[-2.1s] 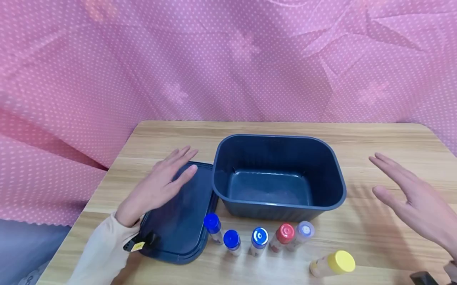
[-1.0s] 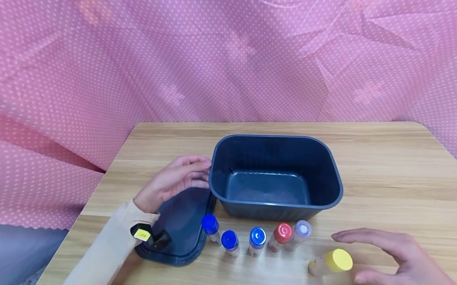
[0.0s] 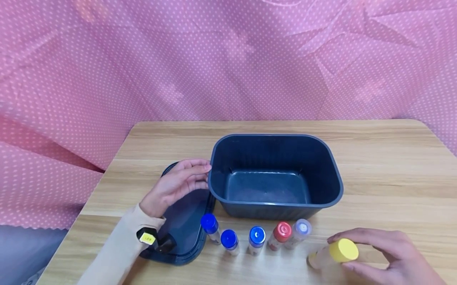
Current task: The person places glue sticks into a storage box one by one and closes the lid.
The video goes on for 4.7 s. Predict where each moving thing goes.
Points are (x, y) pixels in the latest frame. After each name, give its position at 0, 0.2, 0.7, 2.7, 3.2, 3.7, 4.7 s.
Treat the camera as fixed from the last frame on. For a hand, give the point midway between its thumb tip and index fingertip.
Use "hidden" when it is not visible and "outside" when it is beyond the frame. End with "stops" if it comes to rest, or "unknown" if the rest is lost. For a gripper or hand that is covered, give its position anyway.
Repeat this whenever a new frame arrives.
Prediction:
yellow-capped glue stick: (333, 254) (336, 249) (344, 241) (364, 197) hidden hidden (323, 173)
right hand: (334, 251) (339, 247) (346, 241) (369, 183) unknown

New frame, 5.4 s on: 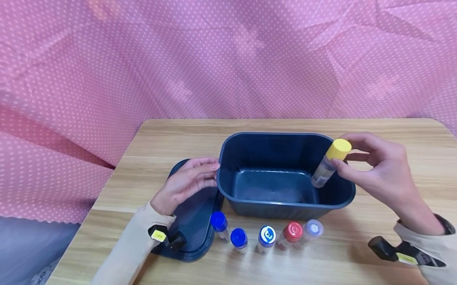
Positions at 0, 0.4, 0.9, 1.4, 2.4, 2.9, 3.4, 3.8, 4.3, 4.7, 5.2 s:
yellow-capped glue stick: (330, 164) (324, 163) (321, 162) (317, 162) (310, 163) stops
right hand: (334, 153) (329, 153) (323, 154) (317, 154) (308, 156) (307, 156) (307, 153) (320, 150) (342, 186) (326, 225) (307, 232)

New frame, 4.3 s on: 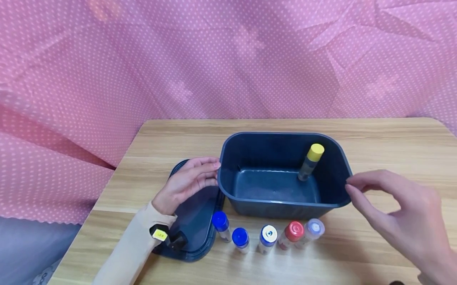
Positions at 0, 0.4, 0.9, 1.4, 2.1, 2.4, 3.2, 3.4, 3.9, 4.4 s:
clear lavender-capped glue stick: (311, 233) (311, 233) (311, 233) (313, 230) (321, 229) (325, 228) (329, 226) (331, 225) (342, 220) (355, 207)
right hand: (343, 186) (327, 223) (308, 231) (308, 230) (316, 224) (320, 222) (325, 218) (328, 218) (345, 215) (360, 199)

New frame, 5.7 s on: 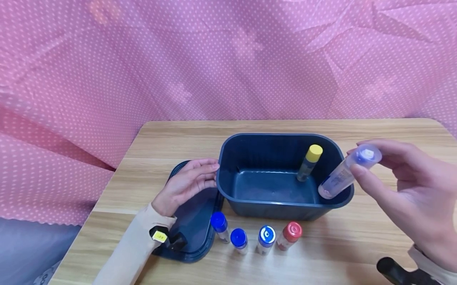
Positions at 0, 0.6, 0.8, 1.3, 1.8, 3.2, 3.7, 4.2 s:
clear lavender-capped glue stick: hidden (333, 174) (329, 174) (321, 182) (315, 184) stops

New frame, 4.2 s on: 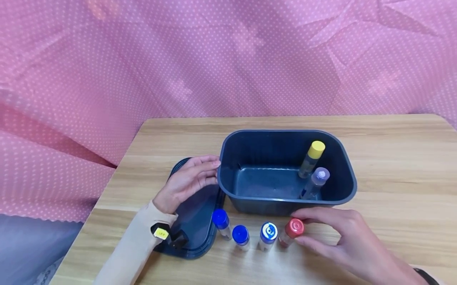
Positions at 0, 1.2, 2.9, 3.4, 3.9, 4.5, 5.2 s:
red-capped glue stick: (291, 232) (294, 229) (309, 207) (312, 197) (314, 186) (308, 163) (298, 169)
right hand: (290, 229) (292, 227) (315, 203) unknown

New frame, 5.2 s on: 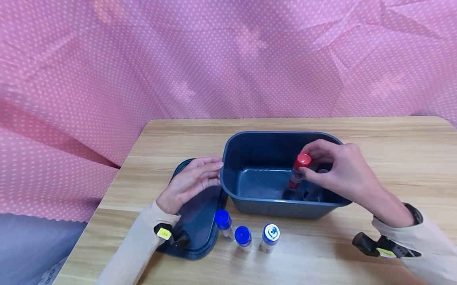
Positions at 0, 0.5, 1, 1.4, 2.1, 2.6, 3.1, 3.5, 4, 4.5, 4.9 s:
blue-capped glue stick: (224, 225) (224, 225) (224, 225) (224, 225) (224, 224) (225, 224) (224, 224) (223, 218) (216, 208) (216, 198) (222, 188)
left hand: (220, 164) (220, 164) (213, 171) (208, 207) (218, 216) (221, 217) (223, 219) (221, 213) (213, 202) (213, 191) (219, 180)
right hand: (298, 164) (295, 168) (303, 162) (357, 158) (353, 179) stops

